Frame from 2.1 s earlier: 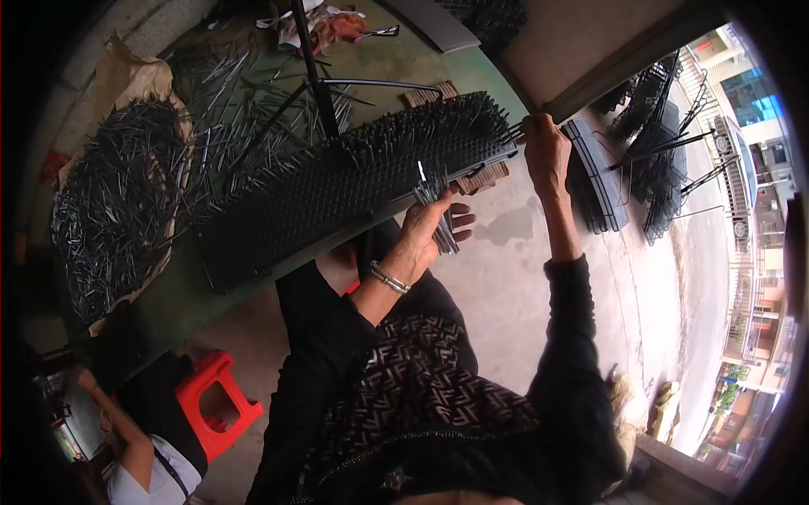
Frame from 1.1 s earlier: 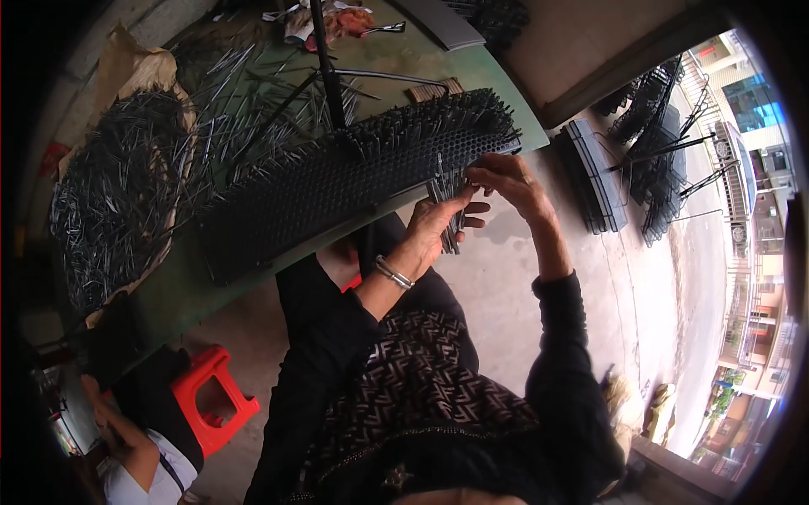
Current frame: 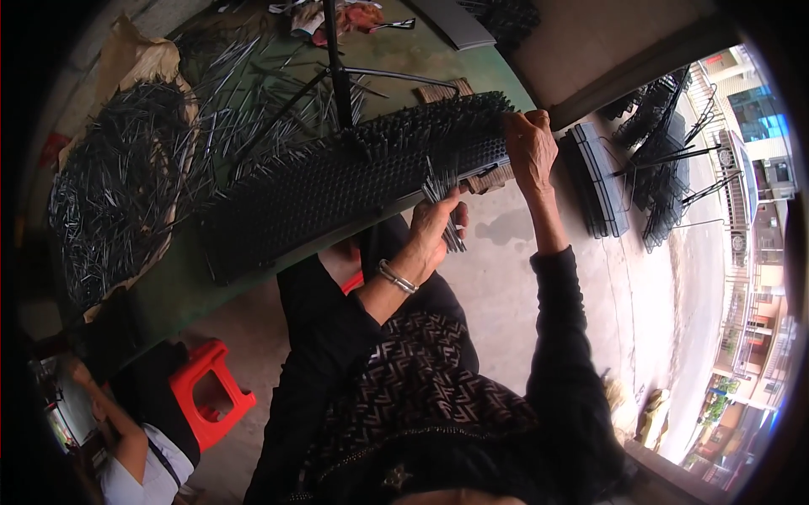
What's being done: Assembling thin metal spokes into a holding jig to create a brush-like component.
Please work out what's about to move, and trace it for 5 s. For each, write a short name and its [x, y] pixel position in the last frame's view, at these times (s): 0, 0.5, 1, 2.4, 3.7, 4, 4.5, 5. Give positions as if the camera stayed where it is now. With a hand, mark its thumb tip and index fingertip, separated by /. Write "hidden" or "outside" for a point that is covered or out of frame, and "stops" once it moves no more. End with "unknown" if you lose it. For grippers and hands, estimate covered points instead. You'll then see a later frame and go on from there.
left hand: [459, 189]/[465, 192] [474, 187]/[477, 190] [479, 193]/[479, 195] [457, 186]/[471, 191] [456, 188]/[468, 194] [459, 188]/[469, 192] [461, 184]/[467, 190] [464, 192]/[470, 194]
right hand: [507, 120]/[508, 115] [478, 166]/[475, 172] [481, 178]/[479, 183] [538, 132]/[539, 129] [526, 127]/[525, 125] [527, 124]/[524, 124] [520, 130]/[522, 120] [513, 156]/[511, 157]

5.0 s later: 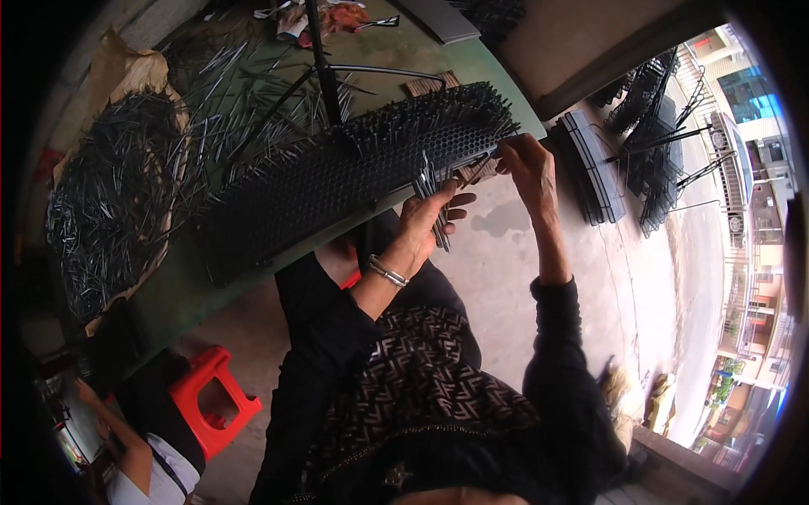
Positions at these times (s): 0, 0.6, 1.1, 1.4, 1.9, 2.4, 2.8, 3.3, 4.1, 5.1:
bundle of thin metal spokes: [434, 202] [437, 203] [444, 202] [446, 207] [446, 211] [440, 205] [432, 205] [437, 201] [433, 198] [457, 165]
left hand: [456, 182]/[462, 184] [453, 179]/[465, 184] [464, 183]/[474, 185] [468, 184]/[478, 185] [469, 197]/[475, 197] [463, 189]/[470, 196] [450, 182]/[461, 191] [446, 179]/[456, 185] [446, 177]/[456, 184] [473, 166]/[483, 172]
right hand: [504, 145]/[502, 145] [533, 121]/[533, 117] [512, 130]/[518, 129] [473, 170]/[470, 180] [474, 174]/[471, 180] [475, 165]/[471, 172] [518, 119]/[514, 122] [516, 104]/[514, 105] [495, 111]/[493, 106] [499, 170]/[473, 154]

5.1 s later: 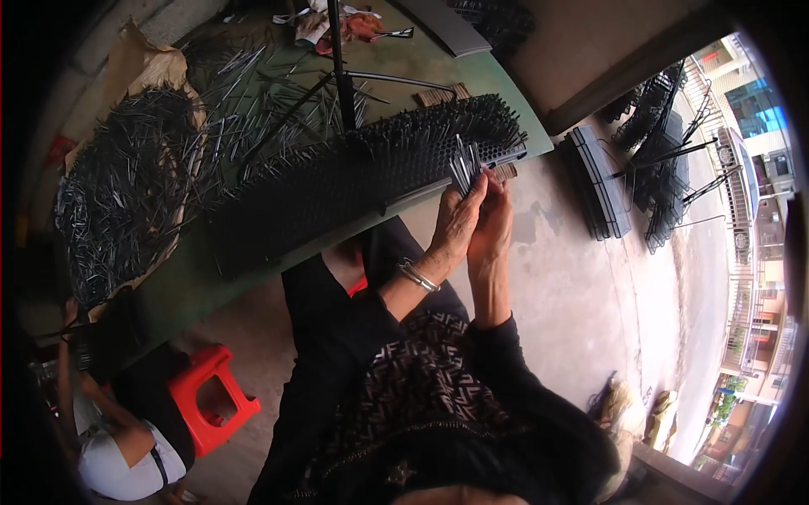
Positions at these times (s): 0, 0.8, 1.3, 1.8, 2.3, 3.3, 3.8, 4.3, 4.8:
bundle of thin metal spokes: [466, 173] [463, 201] [454, 206] [435, 204] [437, 205] [444, 203] stops
left hand: [482, 174]/[492, 180] [483, 203]/[491, 207] [480, 209]/[486, 208] [456, 190]/[463, 194] [453, 191]/[466, 197] [457, 193]/[467, 198] [460, 189]/[471, 195] [471, 194]/[479, 195] [472, 197]/[478, 194]
right hand: [507, 179]/[483, 163] [490, 182]/[485, 185] [489, 184]/[484, 188] [538, 142]/[533, 139] [537, 129]/[531, 128] [510, 123]/[510, 115] [516, 129]/[518, 119] [478, 170]/[475, 177] [488, 169]/[483, 172]

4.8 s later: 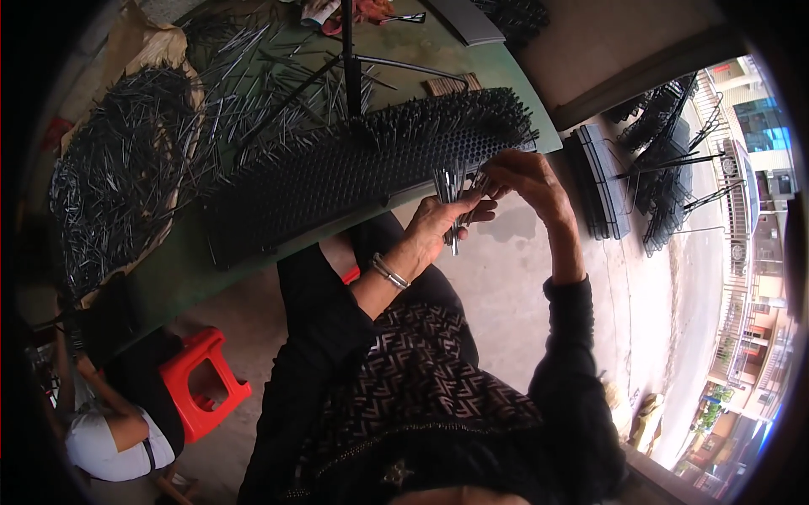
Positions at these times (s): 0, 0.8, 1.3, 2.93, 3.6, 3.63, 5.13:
bundle of thin metal spokes: [453, 202] [445, 200] [442, 197] [457, 200] [440, 206] [441, 206] [437, 195]
left hand: [478, 194]/[483, 190] [458, 182]/[471, 187] [456, 179]/[470, 188] [476, 186]/[488, 203] [453, 182]/[467, 195] [454, 183]/[469, 196] [453, 186]/[461, 191]
right hand: [495, 166]/[489, 169] [534, 114]/[527, 110] [518, 110]/[514, 108] [495, 171]/[489, 176] [546, 123]/[543, 123] [546, 124]/[543, 123] [517, 131]/[522, 121]

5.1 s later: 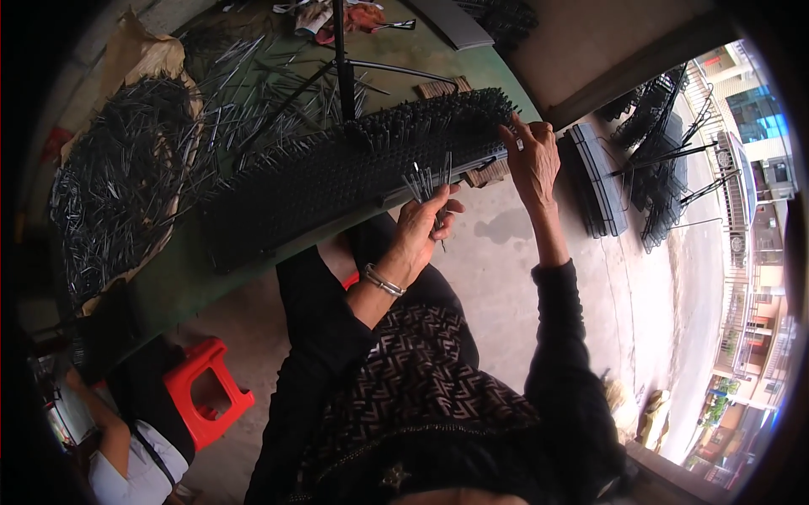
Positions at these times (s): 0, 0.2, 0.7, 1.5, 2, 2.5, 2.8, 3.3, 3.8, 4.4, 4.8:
left hand: [446, 184]/[455, 189] [451, 187]/[461, 190] [438, 182]/[450, 189] [432, 187]/[445, 189] [438, 185]/[456, 193] [451, 189]/[461, 193] [439, 187]/[452, 195] [442, 190]/[455, 197] [458, 198]/[470, 204] [457, 192]/[466, 195] [445, 189]/[459, 195]
right hand: [507, 128]/[511, 119] [479, 146]/[476, 147] [517, 120]/[514, 123] [508, 105]/[511, 106] [491, 115]/[491, 110] [471, 167]/[466, 170] [525, 120]/[521, 120] [510, 123]/[508, 124] [471, 167]/[466, 176] [516, 146]/[508, 149] [532, 125]/[526, 123]

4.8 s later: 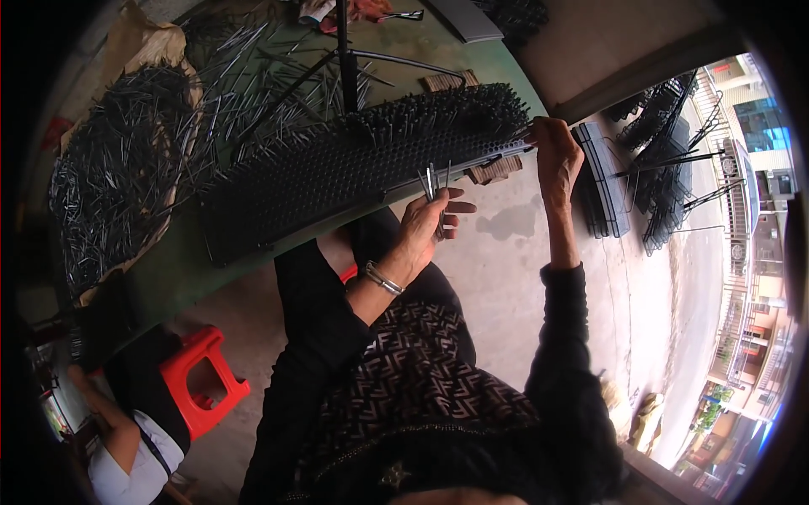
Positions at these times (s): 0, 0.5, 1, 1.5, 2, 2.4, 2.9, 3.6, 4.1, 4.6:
bundle of thin metal spokes: [435, 193] [440, 180] [445, 179] [449, 188] [423, 184] [433, 180] [445, 177] [462, 194] [461, 208] [513, 140]
left hand: [448, 186]/[462, 193] [449, 178]/[465, 195] [453, 180]/[470, 197] [462, 190]/[470, 215] [433, 180]/[446, 198] [440, 178]/[456, 200] [448, 178]/[466, 197] [465, 191]/[487, 209] [473, 203]/[488, 215] [467, 190]/[473, 199]
right hand: [540, 124]/[534, 122] [519, 128]/[521, 123] [508, 139]/[509, 130] [469, 179]/[462, 177] [518, 123]/[517, 120] [512, 116]/[509, 115] [493, 114]/[490, 95] [469, 176]/[463, 178] [473, 185]/[469, 184] [526, 128]/[523, 124]

